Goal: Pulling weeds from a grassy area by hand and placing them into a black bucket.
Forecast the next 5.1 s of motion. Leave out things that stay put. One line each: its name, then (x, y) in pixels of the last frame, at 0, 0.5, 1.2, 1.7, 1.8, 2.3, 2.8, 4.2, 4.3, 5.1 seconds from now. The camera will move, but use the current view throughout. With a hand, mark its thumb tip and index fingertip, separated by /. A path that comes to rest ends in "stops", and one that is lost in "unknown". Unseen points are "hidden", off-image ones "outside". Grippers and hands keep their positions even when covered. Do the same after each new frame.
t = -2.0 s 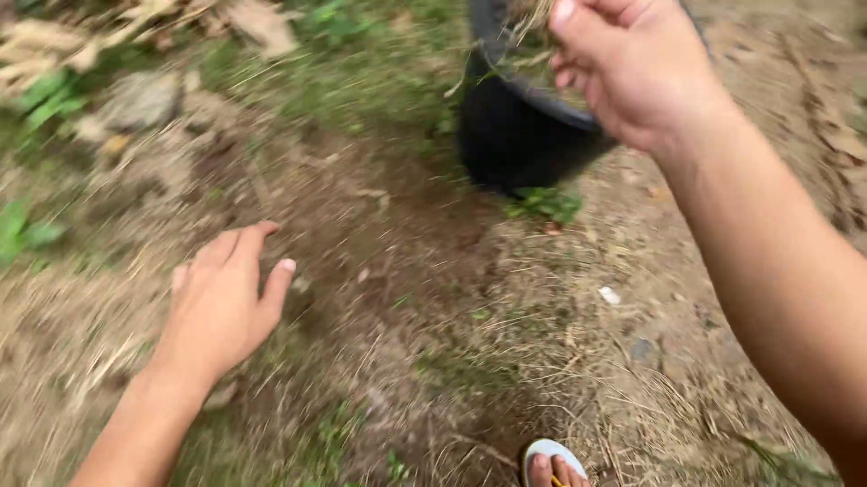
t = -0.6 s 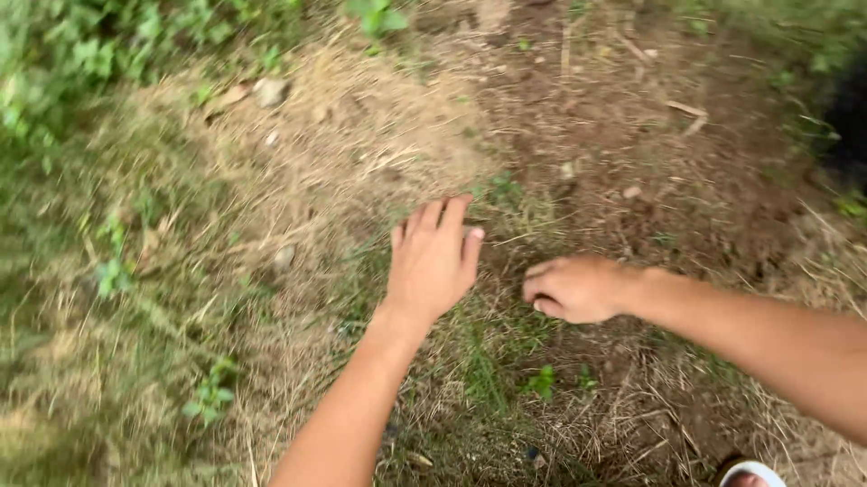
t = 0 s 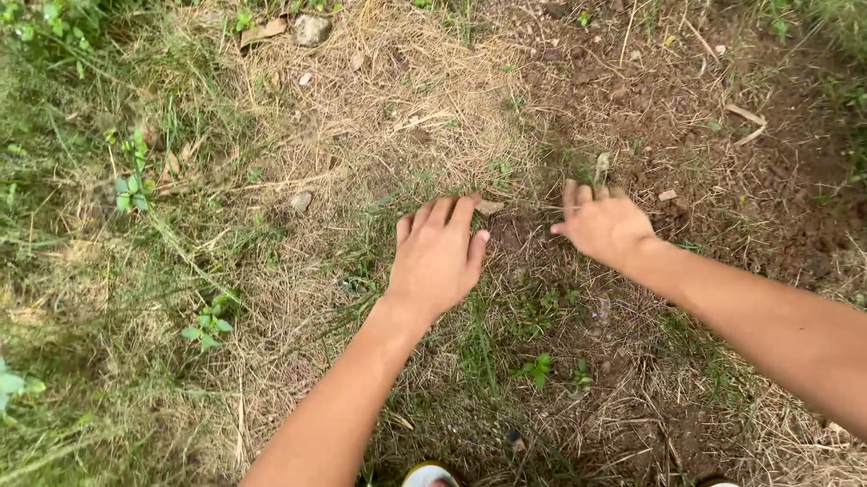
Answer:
small grass clump with roots: (572, 173) (568, 186) (559, 173) (553, 181) (555, 182) (568, 236) (570, 248) outside outside hidden
left hand: (481, 236)/(474, 198) (475, 238)/(466, 201) (476, 237)/(469, 199) (467, 242)/(460, 206) (466, 242)/(459, 207) (464, 241)/(456, 207) (488, 241)/(482, 205) (747, 285)/(788, 211) (740, 284)/(771, 212) (410, 267)/(392, 216)
right hand: (560, 227)/(564, 183) (539, 212)/(580, 236) (553, 224)/(545, 199) (542, 216)/(568, 220) (544, 216)/(571, 222) (567, 257)/(583, 269) (595, 258)/(608, 274) unknown

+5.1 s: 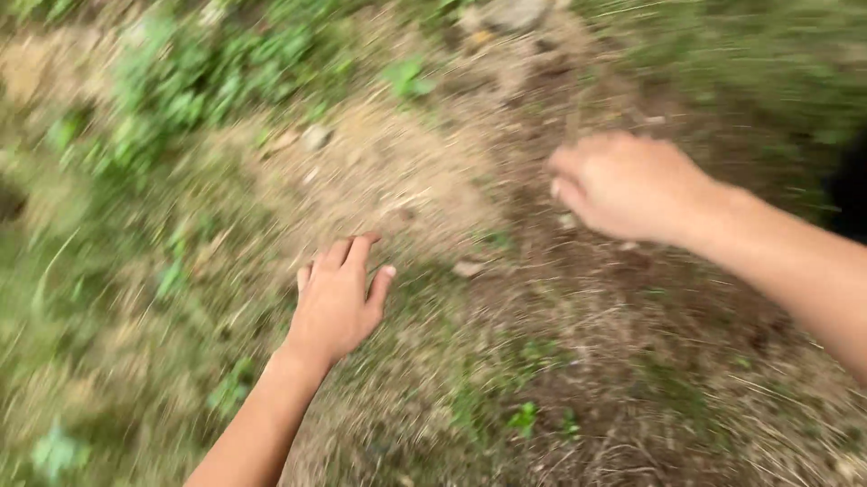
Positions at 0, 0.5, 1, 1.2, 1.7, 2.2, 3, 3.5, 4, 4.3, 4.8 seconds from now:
grass clump with brown roots: (440, 287) (440, 287) (417, 211) (417, 221) (419, 221) (434, 233) (447, 254) (444, 256) (545, 194) (792, 181) hidden
left hand: (388, 272)/(374, 233) (336, 287)/(321, 267) (327, 265)/(314, 243) (326, 268)/(315, 245) (326, 269)/(316, 249) (338, 258)/(329, 235) (378, 255)/(366, 228) (380, 257)/(371, 231) (453, 222)/(441, 186) (590, 257)/(578, 201) (706, 296)/(693, 235)
right hand: (559, 189)/(562, 174) (447, 251)/(421, 257) (433, 225)/(420, 216) (429, 224)/(435, 218) (427, 228)/(441, 225) (459, 246)/(477, 251) (474, 258)/(487, 266) (462, 255)/(464, 267) (566, 215)/(559, 227) (839, 222)/(806, 231) outside

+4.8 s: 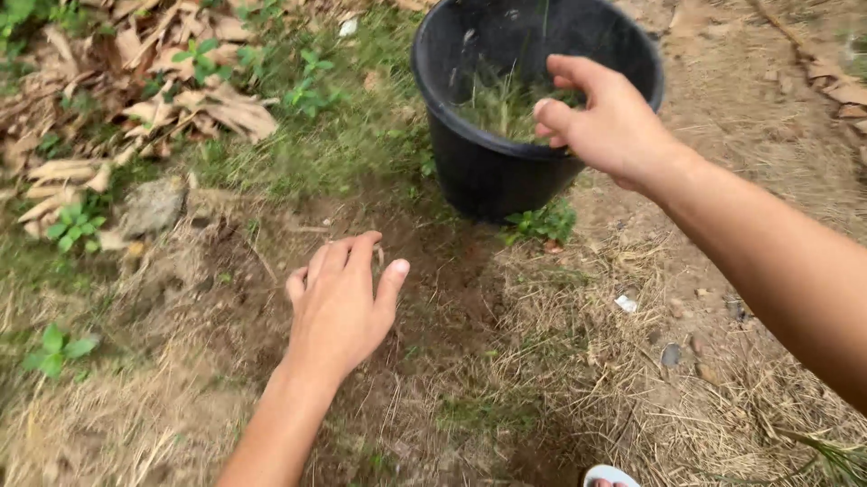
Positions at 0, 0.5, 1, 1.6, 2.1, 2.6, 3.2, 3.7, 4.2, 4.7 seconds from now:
dry grass clump with soil: (481, 414) (481, 414) (481, 414) (481, 414) (481, 414) (394, 322) (355, 334) (370, 377) (329, 370) (321, 395)
left hand: (398, 265)/(370, 235) (317, 357)/(296, 343) (246, 484)/(216, 472) (267, 430)/(255, 406) (270, 438)/(260, 412) (264, 450)/(254, 423) (261, 451)/(250, 424) (250, 446)/(239, 424) stops
right hand: (543, 108)/(556, 57) (370, 185)/(361, 178) (343, 397)/(335, 398) (381, 386)/(380, 374) (403, 356)/(371, 354) (411, 361)/(404, 324) (383, 337)/(362, 316) (397, 362)/(374, 362) (341, 382)/(331, 381) (334, 412)/(299, 365)

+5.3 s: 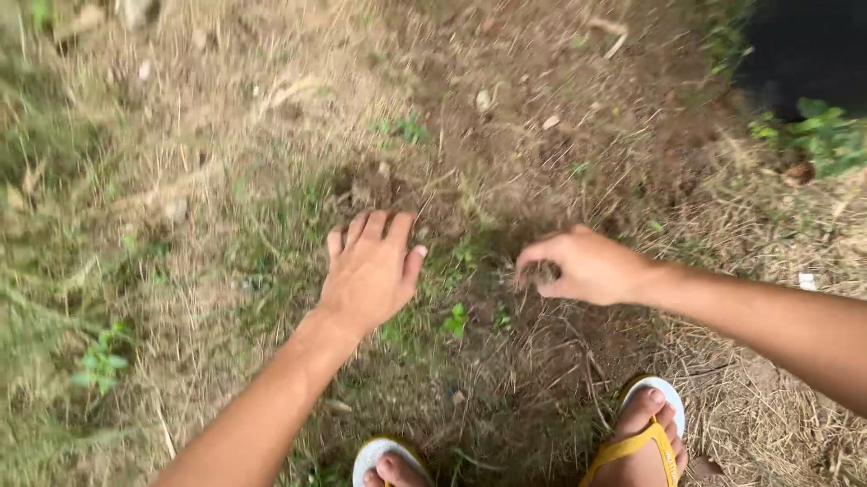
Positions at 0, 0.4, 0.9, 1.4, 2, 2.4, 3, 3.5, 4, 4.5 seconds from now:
dry grass clump with soil: (539, 273) (702, 123) outside hidden hidden hidden hidden hidden hidden hidden
grass tuft with straw and roots: hidden hidden (608, 307) (608, 307) (608, 307) (608, 307) (589, 234) (584, 227) (581, 230) (559, 225)
left hand: (418, 252)/(409, 216) (463, 189)/(458, 139) (582, 191)/(586, 140) (512, 205)/(510, 151) (406, 271)/(398, 232) (410, 275)/(406, 235) (402, 275)/(395, 236) (400, 275)/(393, 235) (391, 281)/(395, 238) (382, 290)/(392, 244)
right hand: (537, 291)/(522, 276) (675, 139)/(663, 110) outside (839, 16)/outside (547, 368)/(532, 354) (604, 279)/(554, 256) (580, 281)/(609, 264) (579, 258)/(542, 226) (568, 263)/(572, 242) (554, 257)/(582, 251)

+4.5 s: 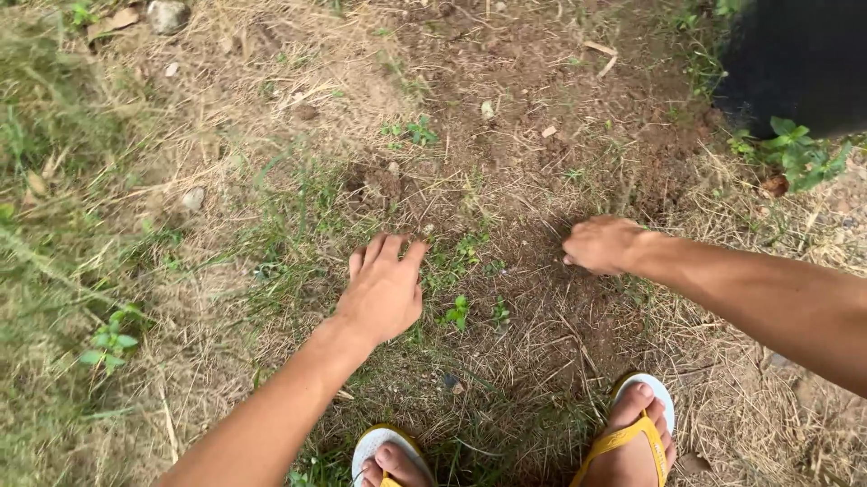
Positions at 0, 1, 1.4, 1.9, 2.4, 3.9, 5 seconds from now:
grass tuft with straw and roots: (576, 230) (535, 284) (542, 282) (699, 216) outside hidden hidden
clump of dry grass and roots: hidden hidden hidden hidden hidden (639, 281) (598, 253)
left hand: (406, 288)/(416, 244) (419, 277)/(424, 235) (401, 278)/(406, 235) (418, 250)/(420, 200) (587, 227)/(607, 182) (455, 264)/(460, 232) (473, 240)/(483, 211)
right hand: (566, 262)/(594, 257) (548, 311)/(556, 322) (549, 272)/(571, 276) (653, 191)/(655, 211) outside (638, 313)/(585, 274) (616, 274)/(623, 281)

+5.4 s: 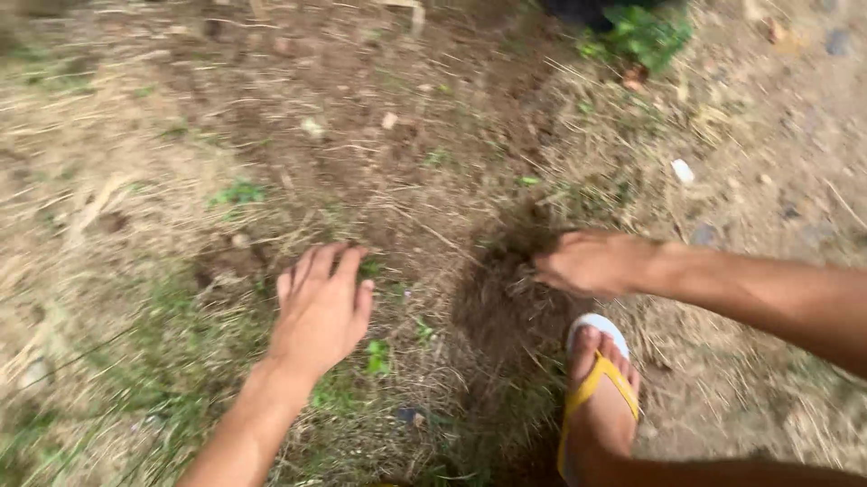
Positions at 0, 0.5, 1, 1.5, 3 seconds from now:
clump of dry grass and roots: (526, 250) (566, 200) (506, 165) (440, 187) outside
left hand: (363, 284)/(359, 248) (353, 294)/(344, 259) (341, 304)/(329, 267) (312, 296)/(299, 256) (444, 220)/(436, 162)
right hand: (543, 281)/(558, 275) (583, 204)/(611, 205) (529, 150)/(555, 165) (462, 190)/(488, 195) outside

